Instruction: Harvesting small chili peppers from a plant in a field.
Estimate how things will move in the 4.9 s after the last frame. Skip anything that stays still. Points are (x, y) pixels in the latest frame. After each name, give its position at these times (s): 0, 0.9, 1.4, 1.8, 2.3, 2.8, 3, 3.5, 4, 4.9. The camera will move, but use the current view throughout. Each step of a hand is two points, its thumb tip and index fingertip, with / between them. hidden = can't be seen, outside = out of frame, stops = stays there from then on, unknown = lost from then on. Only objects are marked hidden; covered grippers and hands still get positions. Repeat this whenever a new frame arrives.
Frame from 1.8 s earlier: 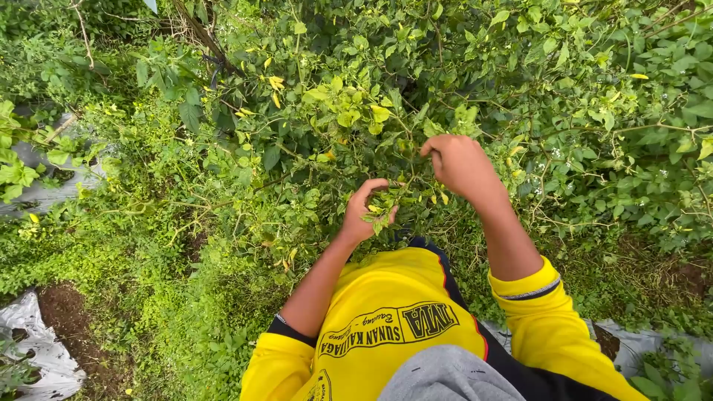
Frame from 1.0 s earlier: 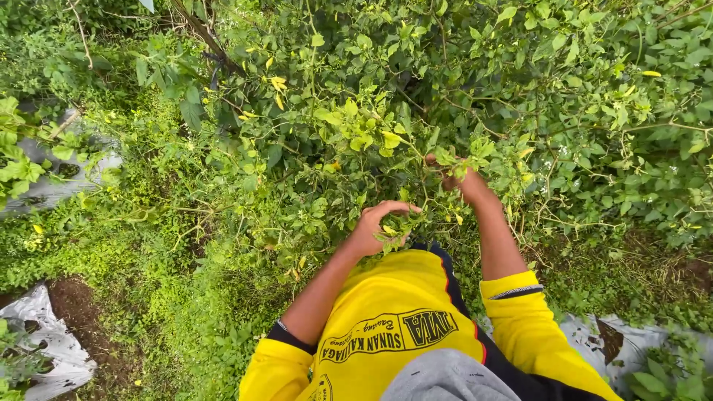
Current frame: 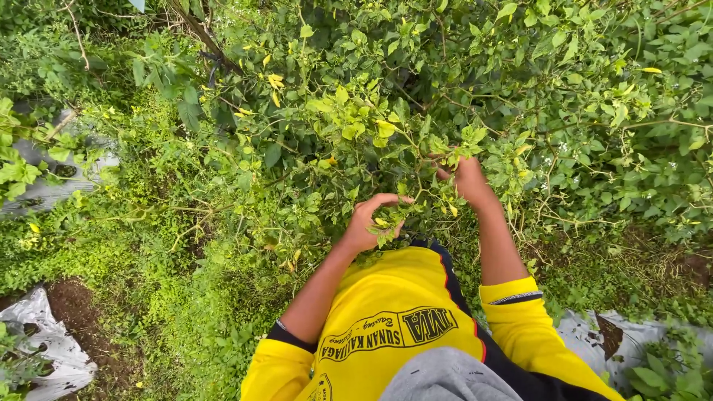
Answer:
right hand: (429, 178)/(448, 179) (438, 189)/(414, 172) (427, 180)/(419, 171) (438, 200)/(412, 173) (434, 175)/(432, 151) (450, 179)/(452, 153) (447, 159)/(448, 148) (445, 159)/(449, 154) (447, 163)/(449, 157) (448, 175)/(462, 169)

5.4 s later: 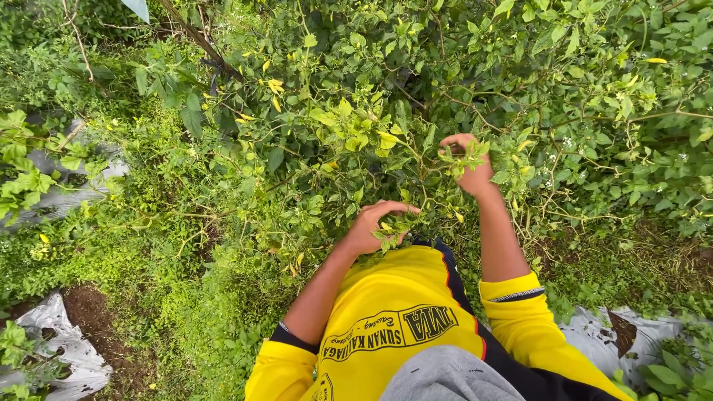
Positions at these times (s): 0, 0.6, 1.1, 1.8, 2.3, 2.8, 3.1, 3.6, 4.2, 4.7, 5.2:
leafy chili branch with yellow peppers: (422, 175) (418, 176) (418, 175) (421, 176) (423, 176) (421, 170) (425, 170) (417, 166) (408, 148) (403, 118) (403, 118)
left hand: (408, 233)/(415, 208) (406, 234)/(413, 209) (404, 234)/(412, 211) (407, 233)/(415, 210) (409, 231)/(416, 209) (405, 220)/(409, 199) (403, 218)/(405, 197) (400, 216)/(402, 194) (389, 214)/(378, 188) (371, 188)/(364, 157) (373, 200)/(385, 193)
right hand: (452, 139)/(447, 139) (416, 158)/(425, 172) (425, 164)/(428, 169) (418, 164)/(421, 163) (431, 181)/(429, 175) (438, 166)/(433, 162) (443, 163)/(459, 174) (422, 157)/(452, 159) (442, 145)/(449, 137) (436, 175)/(439, 172) (424, 180)/(418, 180)

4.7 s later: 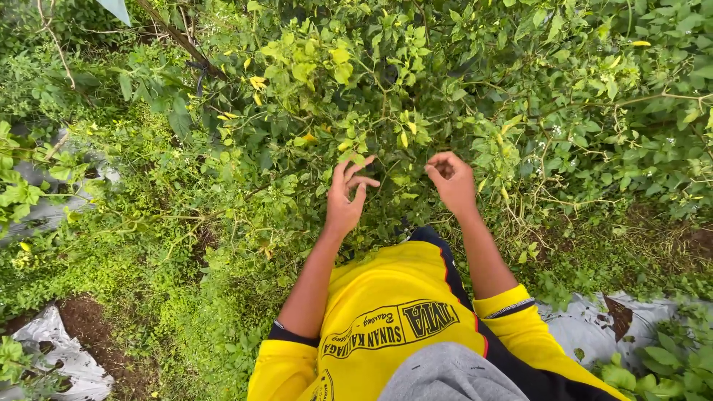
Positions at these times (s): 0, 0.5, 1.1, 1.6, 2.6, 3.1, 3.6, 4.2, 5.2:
left hand: (361, 184)/(354, 153) (364, 196)/(376, 188) (372, 218)/(378, 206) (374, 230)/(376, 223) (362, 211)/(379, 209) (333, 195)/(339, 180) (374, 223)/(377, 220) (368, 220)/(368, 205) (354, 254)/(348, 242)
right hand: (427, 168)/(430, 164) (415, 174)/(409, 174) (436, 176)/(429, 169) (442, 176)/(434, 166) (430, 166)/(422, 165) (399, 185)/(389, 184) (379, 211)/(380, 210) (380, 223)/(372, 216) (420, 183)/(418, 176)

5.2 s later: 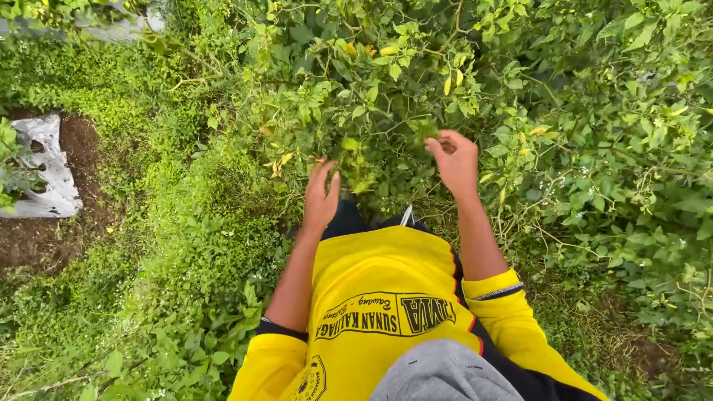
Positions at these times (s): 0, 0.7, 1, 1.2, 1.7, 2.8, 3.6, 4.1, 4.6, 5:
left hand: (335, 171)/(335, 160) (361, 169)/(353, 159) (369, 164)/(353, 156) (368, 164)/(356, 158) (364, 176)/(361, 165) (355, 171)/(347, 158) (344, 167)/(334, 157) stops
right hand: (429, 141)/(431, 134) (429, 169)/(430, 163) (395, 185)/(390, 178) (387, 181)/(381, 175) (377, 174)/(373, 160) (373, 170)/(368, 163) (377, 191)/(368, 181) (363, 192)/(371, 175) (369, 189)/(373, 174) (374, 189)/(367, 181)

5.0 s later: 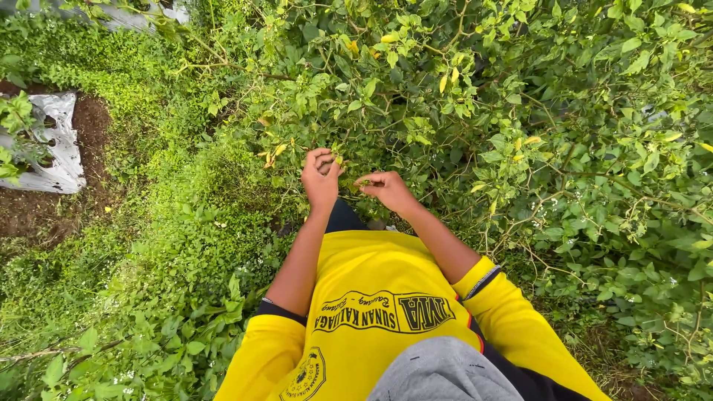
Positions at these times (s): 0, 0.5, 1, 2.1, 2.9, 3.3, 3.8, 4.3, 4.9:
small light-green chili sprig: (339, 160) (340, 157) (346, 158) (349, 156) (328, 151) (330, 161) (324, 168) (319, 172) (318, 172)
left hand: (334, 164)/(328, 152) (335, 161)/(330, 149) (341, 161)/(336, 150) (343, 157)/(338, 145) (324, 153)/(317, 142) (326, 161)/(320, 151) (322, 168)/(313, 159) (316, 171)/(307, 162) (316, 172)/(305, 163)
right hand: (363, 189)/(357, 180) (368, 182)/(367, 172) (358, 181)/(356, 169) (355, 171)/(356, 167) (367, 178)/(367, 170) (358, 187)/(361, 176) (354, 177)/(355, 175) (364, 181)/(362, 174) (364, 184)/(362, 179)

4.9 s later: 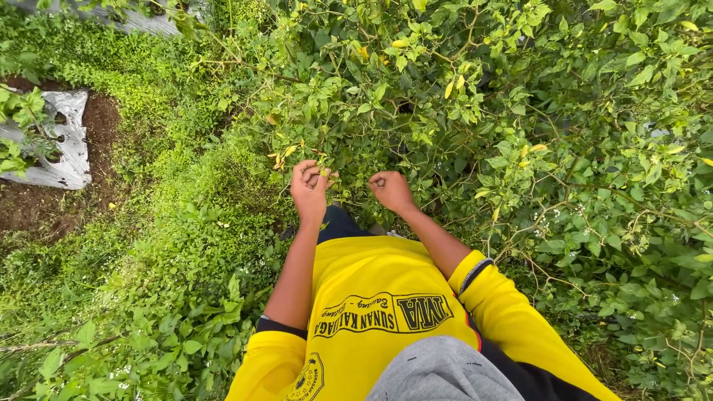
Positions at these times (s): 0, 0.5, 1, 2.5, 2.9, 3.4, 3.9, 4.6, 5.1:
small light-green chili sprig: (326, 173) (326, 176) (323, 181) (325, 180) (323, 178) (320, 177) (322, 180) (338, 188) hidden
left hand: (324, 173)/(314, 164) (324, 176)/(314, 167) (321, 182)/(313, 171) (321, 180)/(313, 168) (321, 179)/(313, 166) (320, 179)/(313, 166) (320, 181)/(312, 167) (335, 191)/(332, 180) (318, 189)/(320, 180)
right hand: (370, 187)/(369, 183) (369, 179)/(363, 174) (351, 169)/(351, 171) (355, 131)/(364, 129) (353, 140)/(363, 136) (376, 137)/(365, 134) (370, 142)/(366, 131) (331, 139)/(336, 122) (324, 136)/(324, 131)

